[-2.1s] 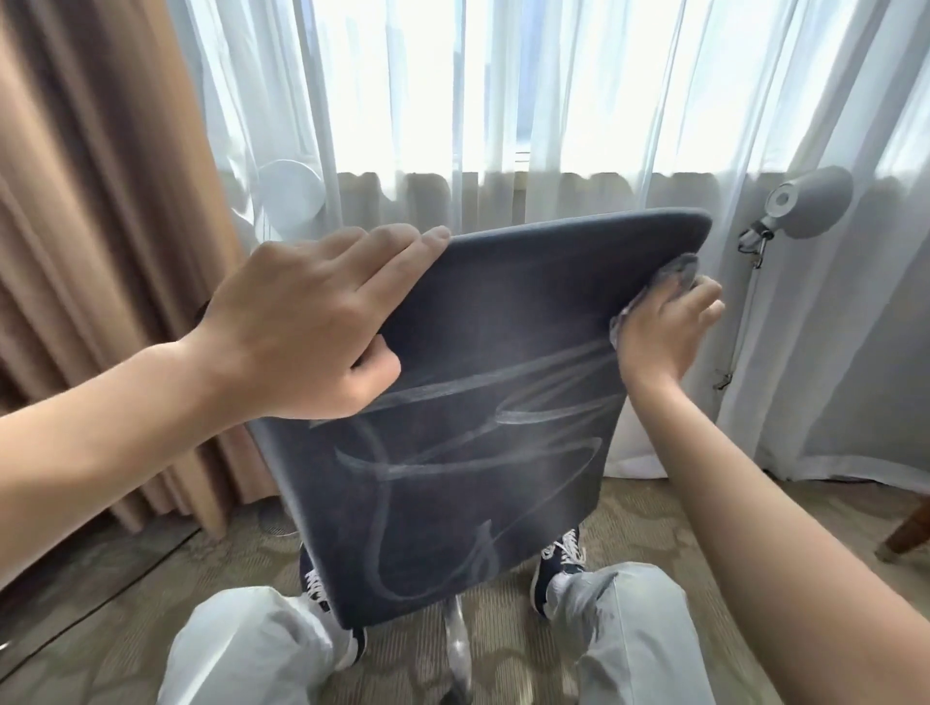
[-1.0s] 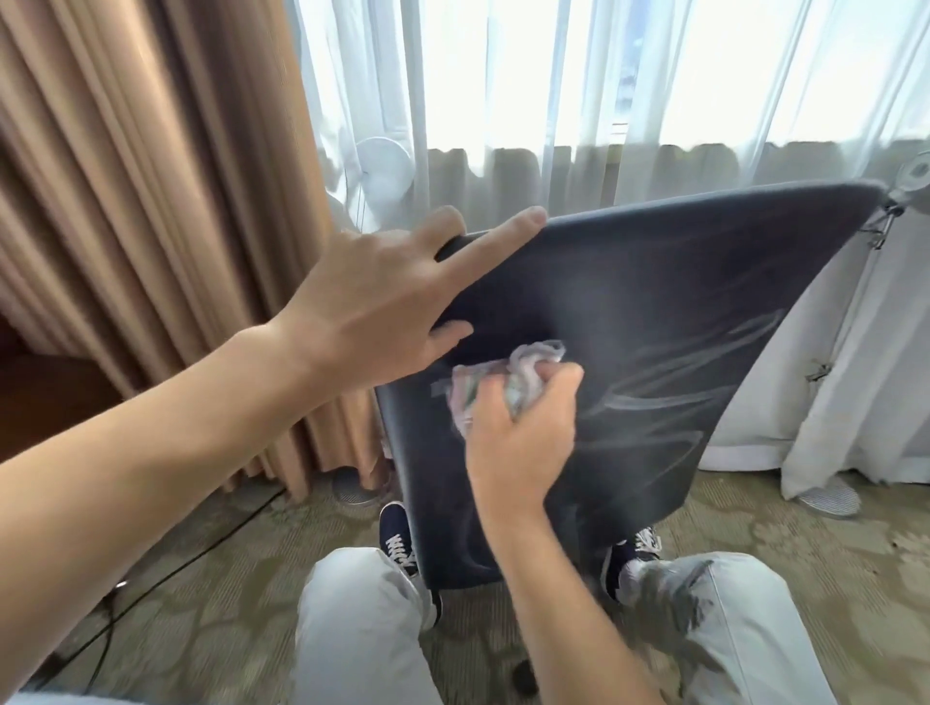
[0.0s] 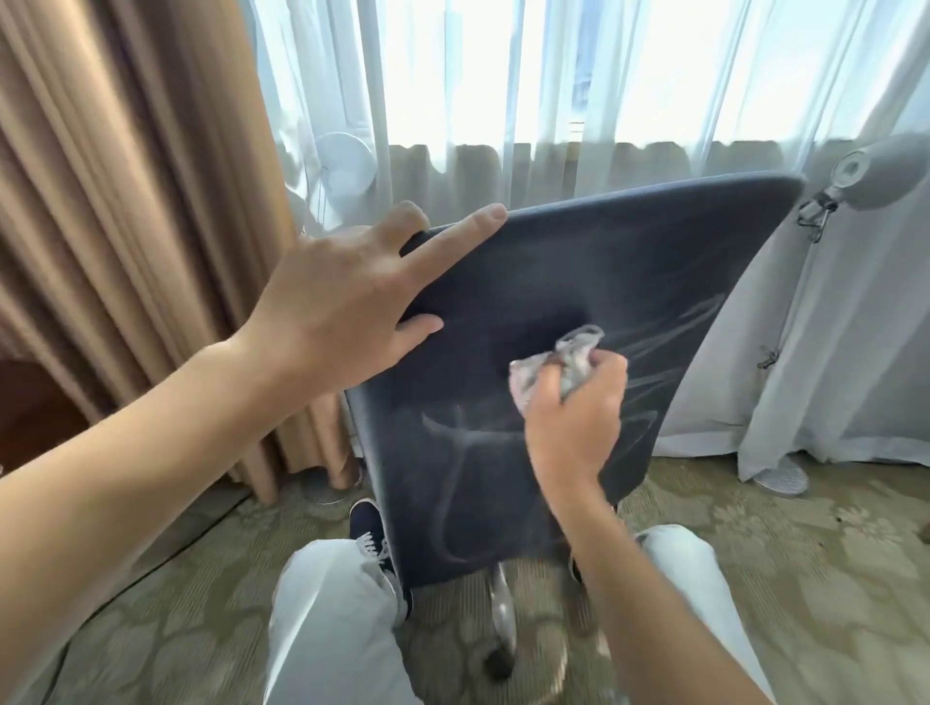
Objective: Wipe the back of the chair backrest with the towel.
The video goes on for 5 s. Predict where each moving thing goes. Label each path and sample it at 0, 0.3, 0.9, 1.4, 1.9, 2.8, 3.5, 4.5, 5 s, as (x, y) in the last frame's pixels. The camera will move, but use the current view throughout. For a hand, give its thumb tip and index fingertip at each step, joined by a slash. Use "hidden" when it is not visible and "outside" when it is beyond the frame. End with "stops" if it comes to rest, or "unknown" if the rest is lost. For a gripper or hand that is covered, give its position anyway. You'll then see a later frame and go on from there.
small pale towel: (555, 366) (661, 307) (674, 305) (569, 376) (683, 330) (484, 377) (318, 417) (293, 329) (345, 378)
black swivel office chair: (530, 363) (539, 363) (545, 357) (550, 351) (546, 362) (544, 341) (469, 337) (433, 337) (435, 346)
left hand: (427, 310)/(474, 199) (424, 293)/(466, 187) (554, 255)/(596, 157) (542, 252)/(583, 155) (570, 258)/(613, 163) (368, 321)/(419, 282) (335, 408)/(338, 393) (323, 332)/(287, 310) (355, 392)/(346, 367)
right hand: (559, 362)/(582, 363) (669, 292)/(676, 305) (693, 297)/(692, 292) (561, 370)/(575, 373) (681, 325)/(693, 328) (466, 393)/(498, 372) (346, 462)/(323, 415) (311, 259)/(338, 225) (310, 265)/(335, 229)

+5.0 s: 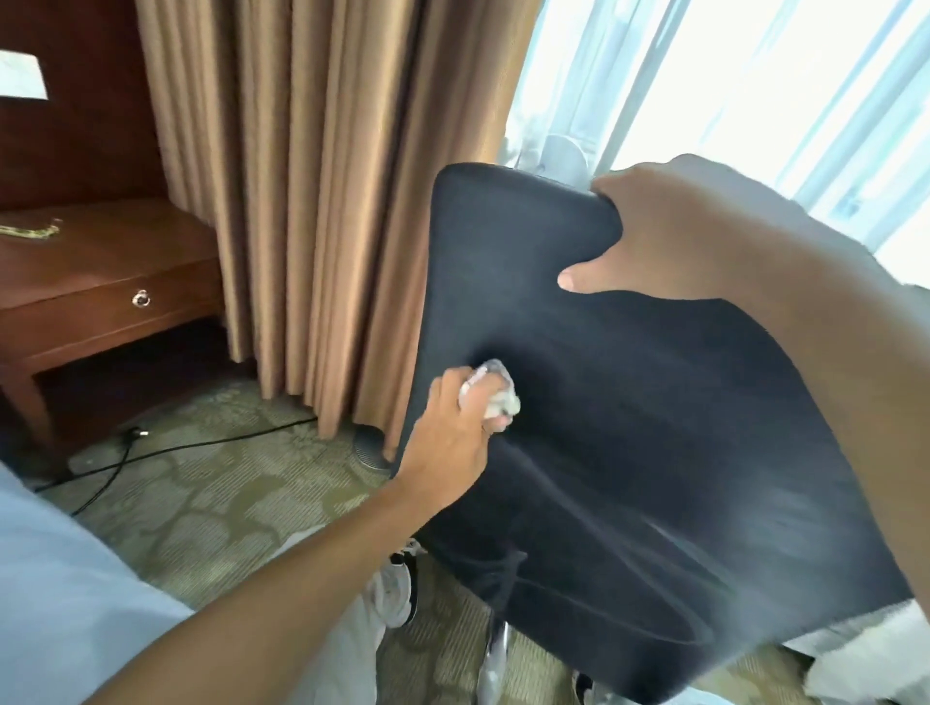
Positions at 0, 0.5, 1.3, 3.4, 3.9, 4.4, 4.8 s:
small pale towel: (493, 391) (482, 478) (456, 466) (435, 404) (447, 524) (504, 460) (522, 445)
black swivel office chair: (632, 422) (618, 422) (628, 440) (667, 459) (654, 449) (642, 440) (643, 443)
left hand: (494, 409)/(499, 381) (490, 478)/(474, 453) (468, 464)/(448, 453) (440, 393)/(417, 390) (451, 517)/(439, 523) (502, 441)/(492, 441) (525, 434)/(501, 422)
right hand: (561, 278)/(613, 254) (551, 292)/(605, 265) (581, 289)/(640, 272) (619, 323)/(666, 299) unknown

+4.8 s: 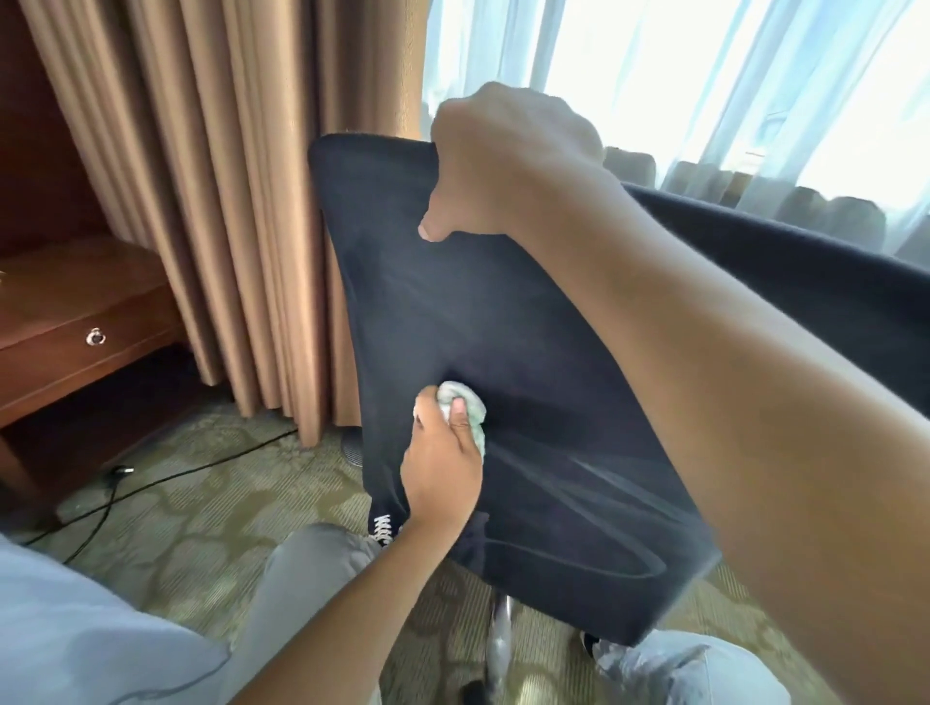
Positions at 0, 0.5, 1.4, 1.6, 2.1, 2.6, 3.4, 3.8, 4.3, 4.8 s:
small pale towel: (461, 411) (523, 479) (451, 408) (521, 465) (430, 409) (497, 457) (488, 440) (659, 487) (493, 462) (696, 570)
black swivel office chair: (552, 385) (544, 384) (548, 401) (554, 398) (546, 387) (544, 381) (550, 391) (540, 388) (537, 395) (534, 394)
left hand: (457, 400)/(441, 393) (529, 466)/(516, 476) (446, 393)/(439, 402) (520, 451)/(505, 446) (424, 391)/(420, 397) (487, 438)/(484, 438) (482, 424)/(472, 419) (690, 494)/(655, 468) (485, 444)/(474, 444) (721, 590)/(682, 542)
right hand: (439, 214)/(455, 160) (422, 211)/(434, 152) (596, 270)/(574, 197) (597, 259)/(575, 193) (621, 240)/(580, 199) (607, 242)/(580, 205) (604, 248)/(579, 201) (616, 247)/(583, 199) (603, 250)/(577, 198) (604, 257)/(580, 200)

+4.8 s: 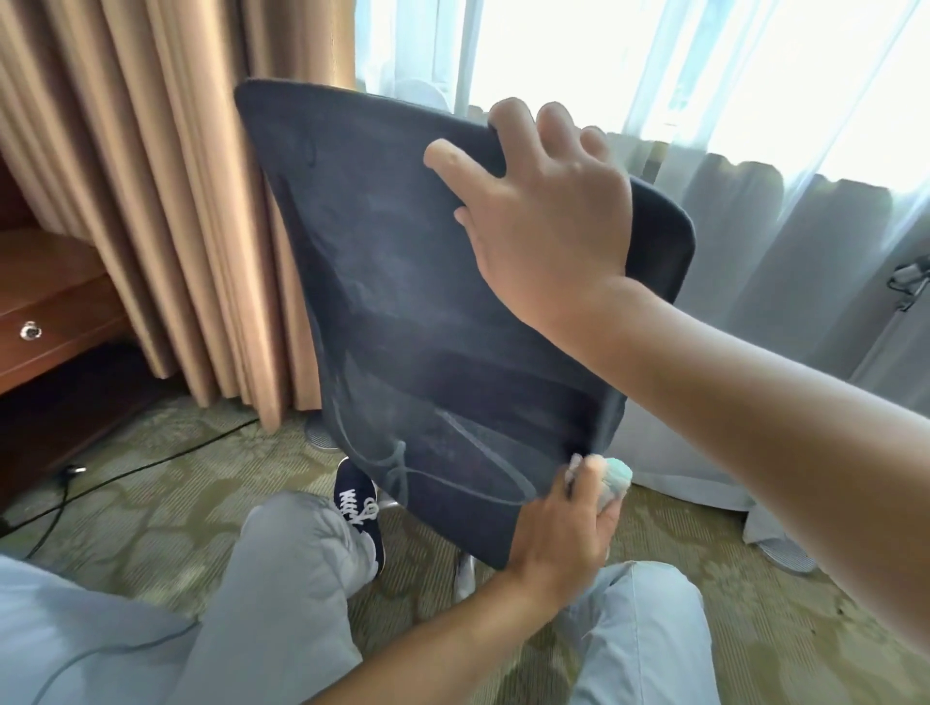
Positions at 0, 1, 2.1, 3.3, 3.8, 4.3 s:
small pale towel: (604, 477) (610, 421) (365, 283) (506, 308) (411, 352) (441, 435)
black swivel office chair: (450, 327) (466, 329) (475, 320) (473, 310) (471, 323) (485, 286)
left hand: (621, 486)/(596, 457) (609, 442)/(602, 408) (350, 278)/(340, 279) (514, 308)/(504, 292) (430, 379)/(404, 347) (433, 476)/(439, 419)
right hand: (502, 199)/(472, 146) (513, 179)/(474, 143) (484, 153)/(500, 98) (490, 153)/(493, 96) (486, 202)/(454, 150) (425, 481)/(455, 416)

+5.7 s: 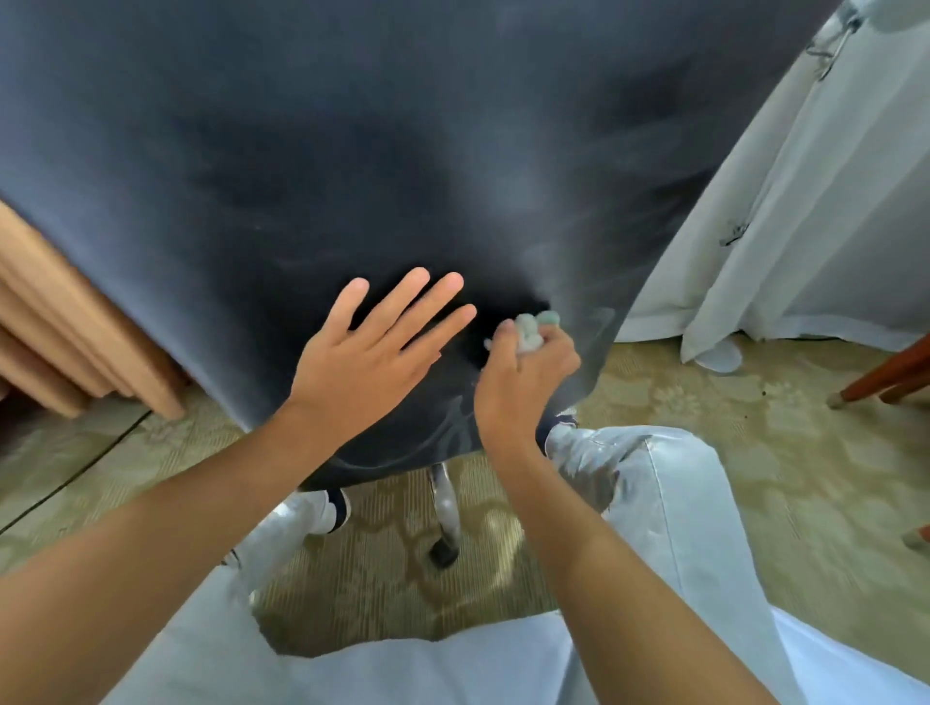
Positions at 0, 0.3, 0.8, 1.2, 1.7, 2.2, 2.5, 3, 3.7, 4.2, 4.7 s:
small pale towel: (529, 333) (670, 257) (658, 311) (540, 386) (567, 373) (557, 353) (451, 415) (451, 397) (234, 291) (286, 354) (233, 389)
black swivel office chair: (421, 189) (455, 191) (463, 194) (476, 209) (461, 201) (438, 201) (413, 209) (362, 198) (345, 175) (325, 173) (301, 203)
left hand: (432, 340)/(461, 296) (439, 344)/(468, 299) (446, 342)/(478, 298) (444, 344)/(475, 298) (441, 338)/(472, 294) (395, 374)/(439, 326) (329, 449)/(368, 395) (330, 451)/(350, 384) (312, 441)/(303, 367) (222, 427)/(168, 359) (196, 435)/(159, 355)
right hand: (504, 319)/(523, 328) (687, 240)/(699, 238) (664, 299)/(666, 295) (534, 374)/(535, 390) (565, 361)/(560, 382) (555, 342)/(564, 357) (423, 410)/(448, 417) (425, 395)/(465, 372) (224, 288)/(238, 289) (304, 359)/(272, 342) (263, 417)/(226, 399)

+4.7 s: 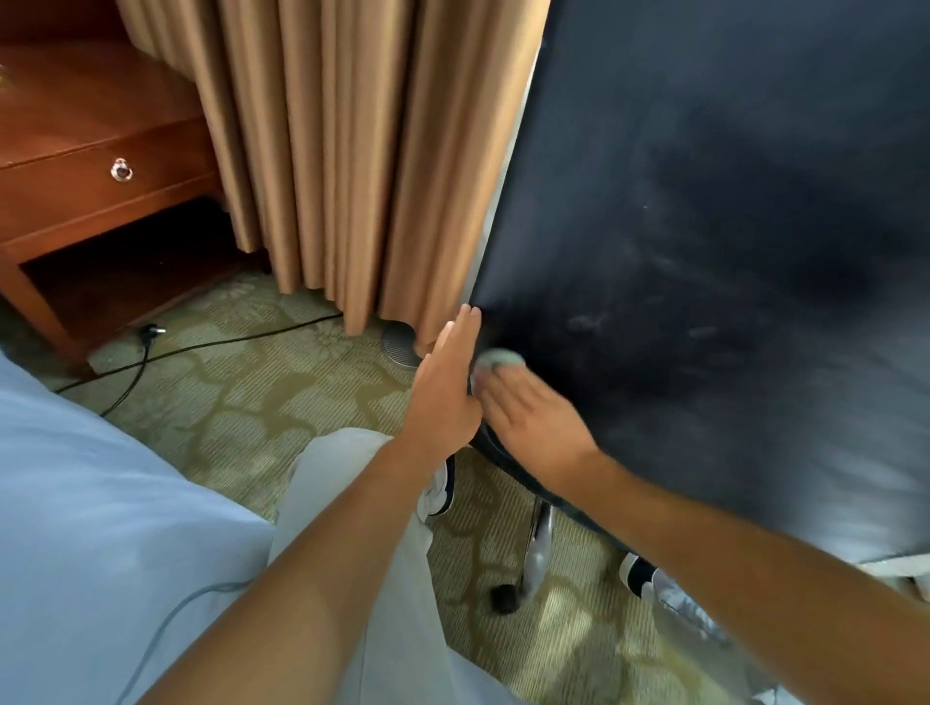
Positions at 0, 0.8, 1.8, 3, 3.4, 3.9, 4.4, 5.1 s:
small pale towel: (497, 369) (535, 409) (822, 524) (771, 568) (653, 529) (686, 537) (765, 523) (698, 558)
black swivel office chair: (719, 269) (705, 280) (760, 304) (839, 322) (815, 331) (809, 336) (807, 340) (808, 345)
left hand: (459, 393)/(470, 312) (451, 393)/(486, 328) (564, 411)/(625, 403) (662, 462)/(741, 460) (645, 453)/(734, 464) (647, 456)/(733, 465) (653, 456)/(738, 464) (660, 451)/(728, 464)
right hand: (507, 408)/(486, 375) (556, 441)/(531, 422) (795, 535)/(851, 510) (778, 558)/(787, 568) (662, 520)/(672, 521) (698, 528)/(703, 539) (776, 513)/(787, 527) (715, 544)/(712, 554)

